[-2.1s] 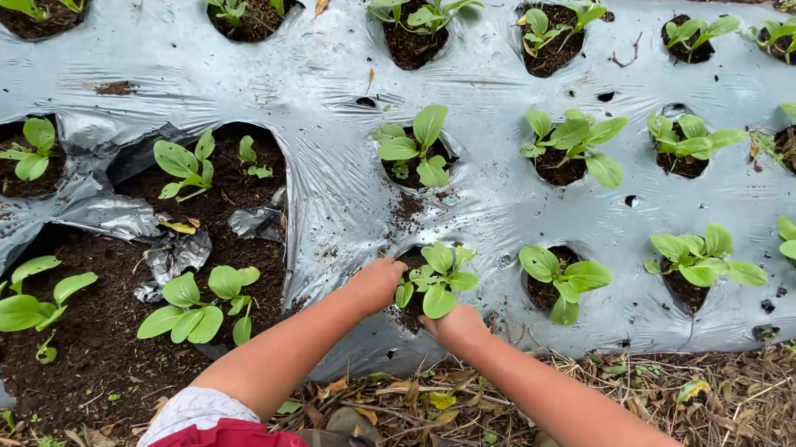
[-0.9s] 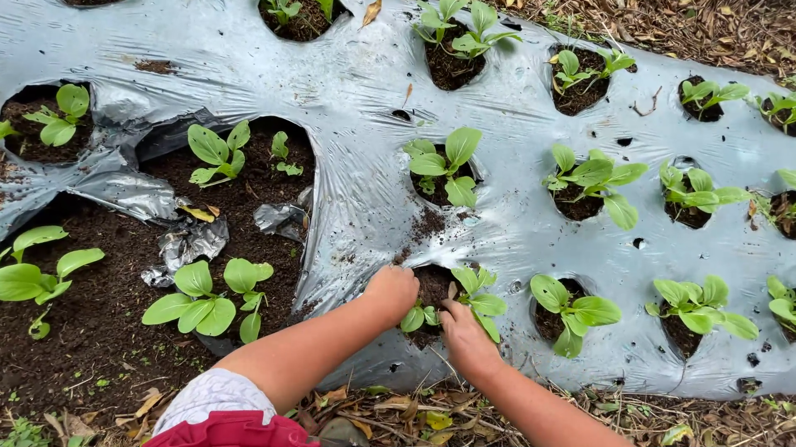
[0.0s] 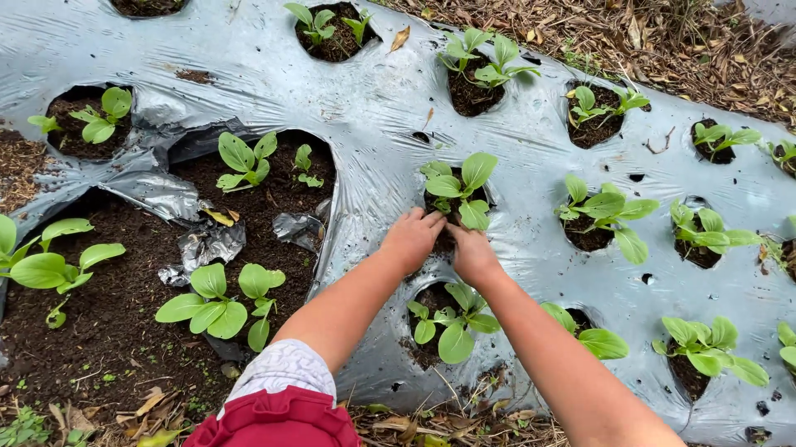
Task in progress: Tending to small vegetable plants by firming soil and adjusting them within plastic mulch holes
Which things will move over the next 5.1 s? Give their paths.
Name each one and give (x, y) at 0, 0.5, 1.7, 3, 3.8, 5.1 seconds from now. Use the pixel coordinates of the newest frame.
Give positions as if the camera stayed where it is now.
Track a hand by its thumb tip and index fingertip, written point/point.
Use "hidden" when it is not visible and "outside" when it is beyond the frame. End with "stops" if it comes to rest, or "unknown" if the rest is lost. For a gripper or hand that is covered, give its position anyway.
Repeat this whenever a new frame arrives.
left hand: (428, 238)/(443, 222) (413, 218)/(420, 201) (417, 293)/(427, 285) (409, 314)/(414, 317) (305, 319)/(308, 292) (223, 291)/(229, 270)
right hand: (457, 240)/(443, 225) (490, 225)/(484, 208) (445, 307)/(427, 288) (454, 303)/(451, 300) (395, 368)/(386, 362) (367, 335)/(359, 329)

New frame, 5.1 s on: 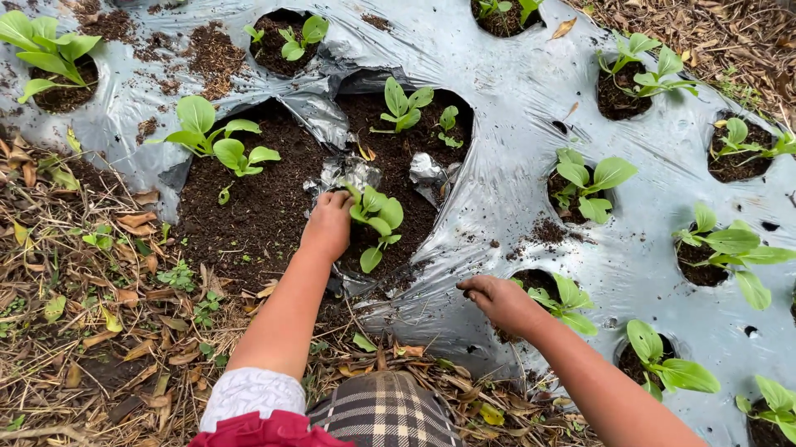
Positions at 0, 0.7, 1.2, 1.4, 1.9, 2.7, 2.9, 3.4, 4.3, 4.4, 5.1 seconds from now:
green leafy seedling: (560, 304) (568, 298) (556, 298) (549, 306) (551, 301) (545, 311) (551, 304) stops
green leafy seedling: (664, 364) (664, 364) (664, 364) (664, 364) (664, 364) (664, 364) (664, 364) (664, 364) (618, 348) (621, 349) (616, 355)
left hand: (344, 221)/(353, 204) (396, 245)/(411, 214) (465, 270)/(482, 262) (516, 286)/(529, 284) (508, 307)/(517, 304) (505, 293)/(508, 290) (512, 296)/(526, 290) (605, 377)/(619, 372) (630, 360)/(620, 355) (629, 368)/(622, 357) (634, 376)/(634, 355)
right hand: (470, 293)/(461, 287) (513, 288)/(514, 265) (556, 305)/(546, 288) (544, 319)/(526, 317) (513, 282)/(516, 277) (531, 305)/(527, 295) (549, 328)/(538, 307) (726, 410)/(707, 401) (611, 342)/(615, 326) (611, 341)/(617, 327) (614, 338)/(614, 334)

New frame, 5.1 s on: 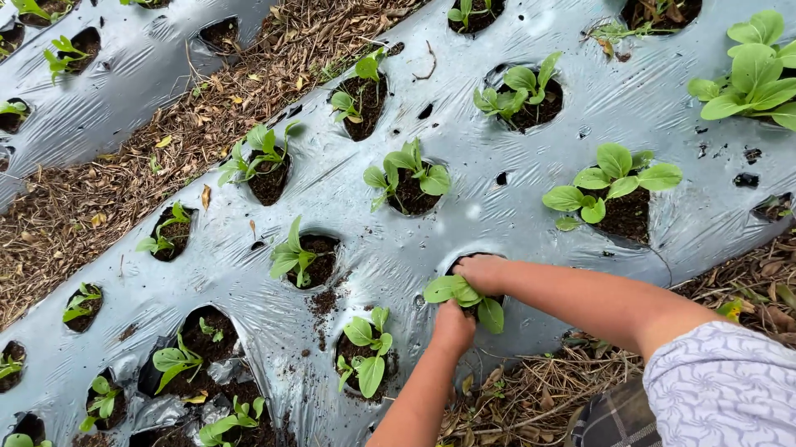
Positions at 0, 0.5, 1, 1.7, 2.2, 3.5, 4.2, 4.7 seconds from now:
green leafy seedling: (464, 298) (466, 292) (467, 285) (474, 279) stops
left hand: (465, 315)/(456, 295) (455, 320)/(457, 290) (443, 309)/(445, 301) (454, 312)/(447, 301) (455, 306)/(453, 296) (427, 231)/(421, 211) (441, 217)/(428, 198) (442, 210)/(426, 197)
right hand: (460, 282)/(460, 277) (465, 270)/(463, 268) (484, 263)/(487, 261) (638, 273)/(625, 262) (601, 198)/(583, 194) (540, 172)/(516, 134) (436, 166)/(429, 160) (418, 179)/(396, 160)

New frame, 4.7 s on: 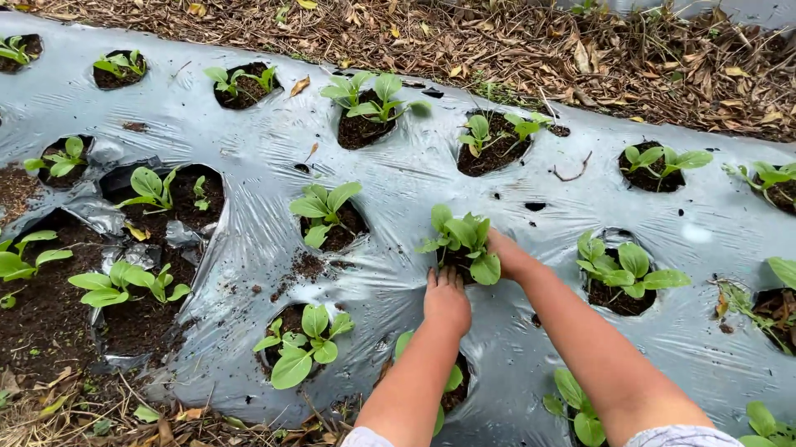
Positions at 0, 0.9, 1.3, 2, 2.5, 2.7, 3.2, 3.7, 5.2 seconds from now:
green leafy seedling: (573, 407) (573, 407) (573, 407) (573, 407) (573, 407) (573, 407) (573, 407) (603, 405) (583, 422)
left hand: (460, 302)/(458, 275) (460, 300)/(458, 276) (460, 299)/(457, 275) (445, 318)/(454, 293) (441, 312)/(451, 279) (448, 319)/(454, 287) outside outside/(562, 446) (588, 411)/(602, 392)
right hand: (468, 259)/(465, 224) (471, 249)/(471, 238) (496, 280)/(483, 250) (456, 297)/(442, 273) (480, 304)/(474, 289) (537, 338)/(512, 325) outside outside (598, 391)/(588, 383)

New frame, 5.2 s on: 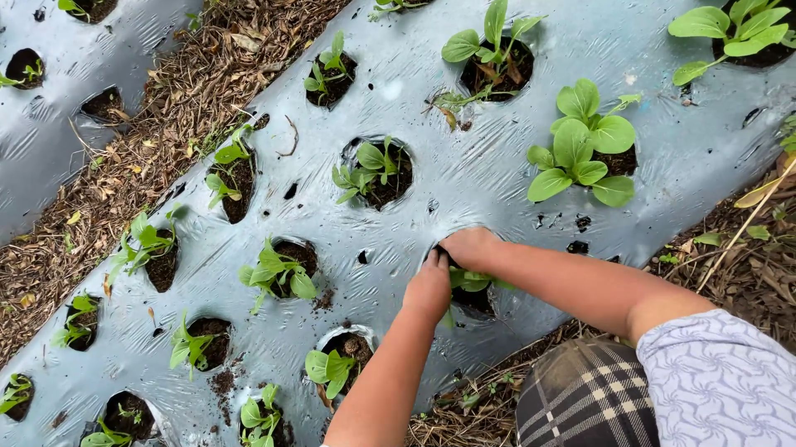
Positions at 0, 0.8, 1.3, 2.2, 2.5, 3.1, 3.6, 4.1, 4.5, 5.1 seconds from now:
green leafy seedling: (464, 278) (462, 276) (464, 278) (448, 269) (453, 267) (447, 264) (451, 265) (458, 267) (454, 264) (453, 263)
left hand: (439, 279)/(443, 254) (432, 274)/(429, 255) (431, 279)/(428, 277) (412, 288)/(431, 283) (441, 318)/(440, 309) (444, 312)/(441, 307) (494, 342)/(515, 333) (484, 391)/(484, 377) (458, 325)/(463, 303) (442, 327)/(437, 306)
right hand: (446, 254)/(440, 253) (443, 255)/(441, 258) (451, 254)/(450, 252) (475, 290)/(462, 280) (481, 314)/(460, 301) (469, 287)/(443, 285) (476, 288)/(484, 280) (549, 335)/(538, 338) (486, 311)/(480, 306) (479, 291)/(464, 286)

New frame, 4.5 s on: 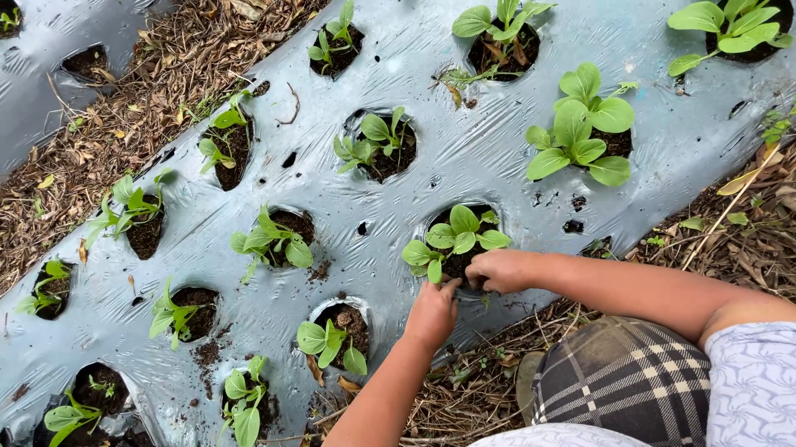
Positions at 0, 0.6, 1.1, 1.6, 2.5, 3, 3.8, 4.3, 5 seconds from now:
green leafy seedling: (453, 242) (451, 242) (457, 232) (459, 244) (468, 242) (470, 249) (455, 238) (446, 235) (450, 231)
left hand: (453, 303)/(459, 281) (436, 306)/(433, 285) (433, 278)/(446, 263) (409, 265)/(421, 249) (428, 259)/(432, 244) (443, 271)/(443, 267) (434, 325)/(432, 309) (420, 289)/(423, 276) (383, 295)/(392, 285)
right hand: (482, 290)/(476, 285) (476, 270)/(461, 264) (441, 238)/(432, 228) (437, 257)/(439, 256) (449, 228)/(449, 220) (458, 251)/(465, 250) (470, 278)/(445, 273) (458, 248)/(450, 241) (470, 263)/(475, 259)

